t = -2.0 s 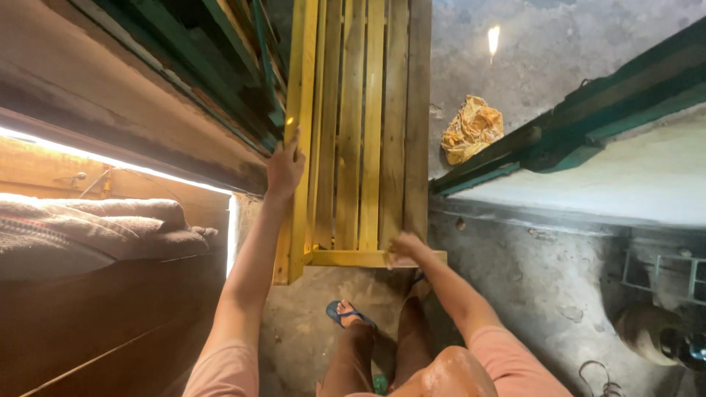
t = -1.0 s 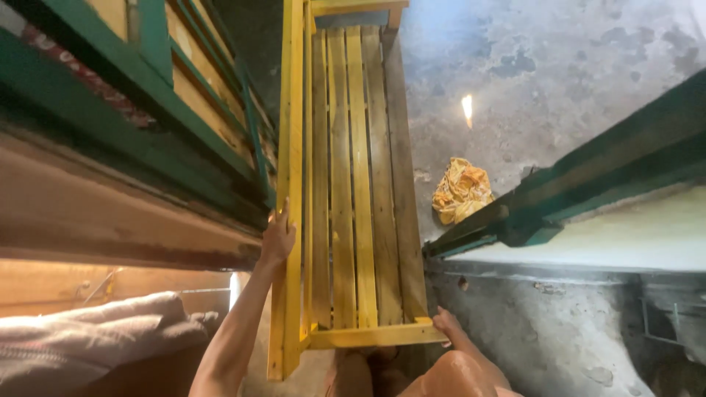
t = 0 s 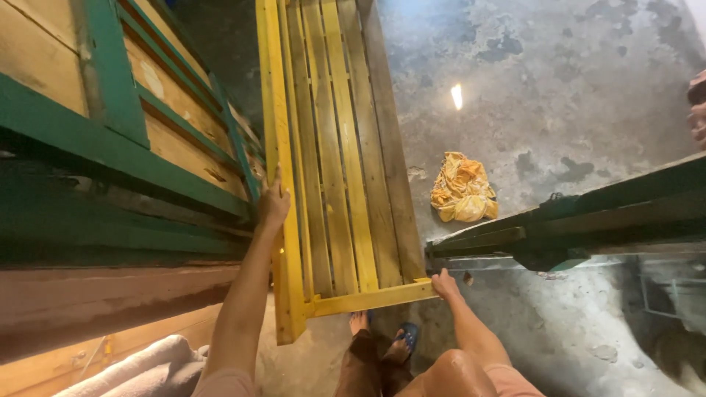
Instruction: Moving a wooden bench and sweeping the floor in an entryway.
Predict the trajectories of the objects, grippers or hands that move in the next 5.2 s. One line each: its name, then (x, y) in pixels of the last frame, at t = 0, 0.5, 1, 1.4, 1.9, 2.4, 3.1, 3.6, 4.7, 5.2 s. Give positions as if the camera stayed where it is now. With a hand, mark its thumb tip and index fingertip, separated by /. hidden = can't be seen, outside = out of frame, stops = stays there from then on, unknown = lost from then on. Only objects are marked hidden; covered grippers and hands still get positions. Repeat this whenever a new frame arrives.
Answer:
yellow wooden slatted bench: (336, 149) (337, 148) (334, 144) (333, 148) (333, 121) (336, 113) (335, 120) (333, 99) (321, 95) (321, 95)
left hand: (287, 190)/(277, 162) (279, 183)/(268, 154) (276, 179)/(265, 151) (272, 171)/(262, 144) (271, 125)/(262, 98) (275, 115)/(266, 88) (275, 111)/(267, 84) (276, 76)/(268, 49) (330, 99)/(332, 89) (403, 64)/(402, 53)
right hand: (435, 273)/(443, 268) (407, 280)/(416, 277) (404, 272)/(418, 277) (411, 270)/(417, 273) (412, 225)/(416, 231) (409, 222)/(416, 221) (387, 233)/(394, 231) (378, 187)/(386, 187) (444, 114)/(445, 118) (528, 76)/(526, 80)

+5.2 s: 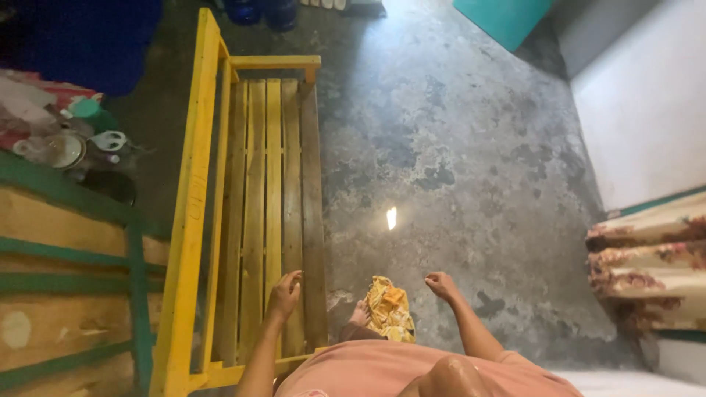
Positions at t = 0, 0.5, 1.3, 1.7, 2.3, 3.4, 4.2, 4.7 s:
yellow wooden slatted bench: (259, 215) (259, 215) (259, 215) (259, 215) (259, 215) (272, 204) (284, 169) (283, 146)
left hand: (297, 284)/(299, 270) (312, 283)/(313, 270) (367, 236)/(364, 225) (340, 226)/(335, 217) (293, 210)/(286, 210) (309, 220)/(307, 225) (313, 193)/(317, 194) (277, 165)/(283, 170)
right hand: (424, 278)/(425, 277) (424, 246)/(423, 242) (437, 185)/(434, 183) (390, 164)/(385, 165) (284, 124)/(283, 128) (228, 158)/(211, 153) (262, 119)/(259, 112) (276, 94)/(276, 95)

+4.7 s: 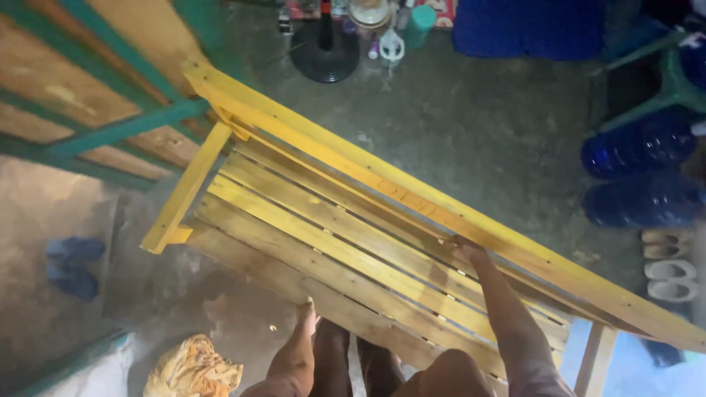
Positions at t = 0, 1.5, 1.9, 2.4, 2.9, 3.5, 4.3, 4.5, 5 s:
yellow wooden slatted bench: (375, 251) (416, 257) (411, 250) (442, 255) (463, 267) (463, 265) (470, 284) (479, 278) (505, 300)
left hand: (308, 269)/(308, 274) (277, 160)/(258, 133) (265, 148)/(255, 131) (311, 139)/(299, 120) (382, 157)/(386, 133) (500, 247)/(515, 231) (503, 262)/(504, 242) (514, 261)/(507, 246) (565, 295)/(569, 278)
right hand: (440, 244)/(444, 239) (430, 226)/(439, 218) (449, 236)/(452, 225) (486, 242)/(496, 236) (506, 271)/(518, 270) (440, 347)/(432, 356) (447, 354)/(433, 350) (449, 349)/(438, 343) (488, 379)/(480, 395)

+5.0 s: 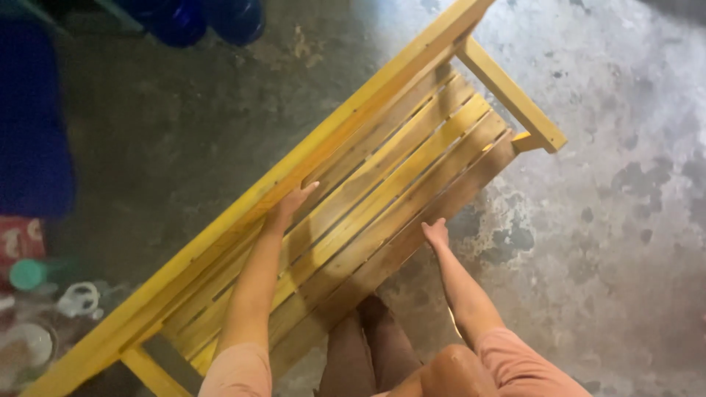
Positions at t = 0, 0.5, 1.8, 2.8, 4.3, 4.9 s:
yellow wooden slatted bench: (336, 226) (338, 215) (376, 192) (411, 192) (477, 178) (569, 158)
left hand: (317, 184)/(299, 171) (320, 179)/(320, 159) (363, 150)/(375, 136) (350, 165)/(372, 168) (477, 126)/(472, 116) (612, 98)/(607, 95)
right hand: (422, 221)/(439, 223) (414, 228)/(433, 229) (446, 212)/(469, 219) (482, 225)/(478, 233) (522, 239)/(514, 264) (578, 243)/(556, 253)

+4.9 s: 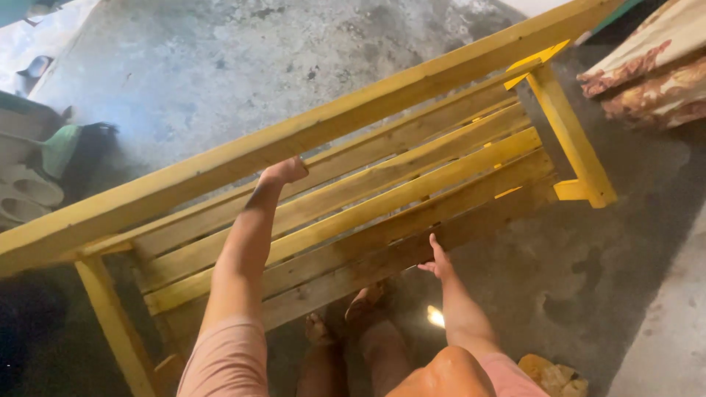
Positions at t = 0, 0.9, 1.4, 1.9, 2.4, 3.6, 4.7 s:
yellow wooden slatted bench: (342, 204) (353, 206) (362, 206) (359, 187) (366, 151) (353, 131) (401, 40)
left hand: (297, 163)/(295, 159) (321, 241)/(317, 226) (340, 233)/(334, 226) (338, 214)/(336, 198) (341, 184)/(340, 165) (311, 216)/(317, 229) (331, 104)/(328, 121)
right hand: (433, 234)/(436, 244) (409, 207)/(400, 187) (404, 211)/(398, 194) (408, 203)/(400, 179) (416, 167)/(412, 147) (395, 77)/(384, 67) (448, 14)/outside

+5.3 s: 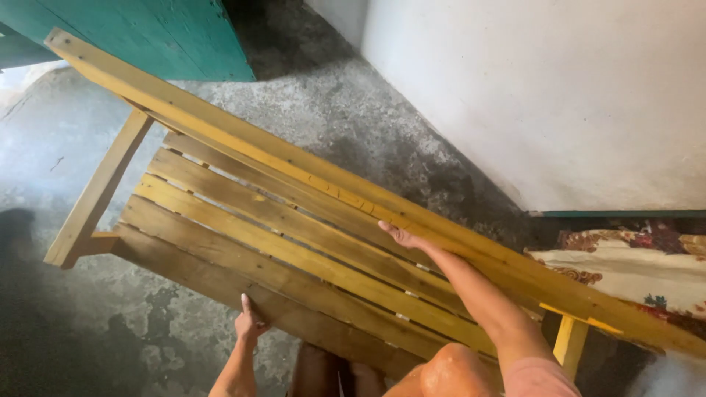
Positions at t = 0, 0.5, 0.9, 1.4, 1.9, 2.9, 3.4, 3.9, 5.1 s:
yellow wooden slatted bench: (314, 254) (375, 178) (415, 151) (420, 108) (420, 100) (397, 64) (397, 64) (397, 64) (394, 55)
teal wooden door: (149, 36) (149, 36) (149, 36) (149, 36) (149, 36) (149, 36) (149, 36) outside outside
left hand: (245, 293)/(258, 305) (300, 228)/(308, 244) (330, 175)/(330, 198) (340, 134)/(339, 157) (344, 124)/(345, 146) (322, 133)/(315, 134) (180, 59)/(165, 48) outside outside
right hand: (387, 219)/(382, 219) (451, 160)/(455, 175) (495, 129)/(502, 154) (496, 76)/(504, 104) (501, 78)/(505, 105) (481, 84)/(493, 67) outside outside (256, 8)/outside

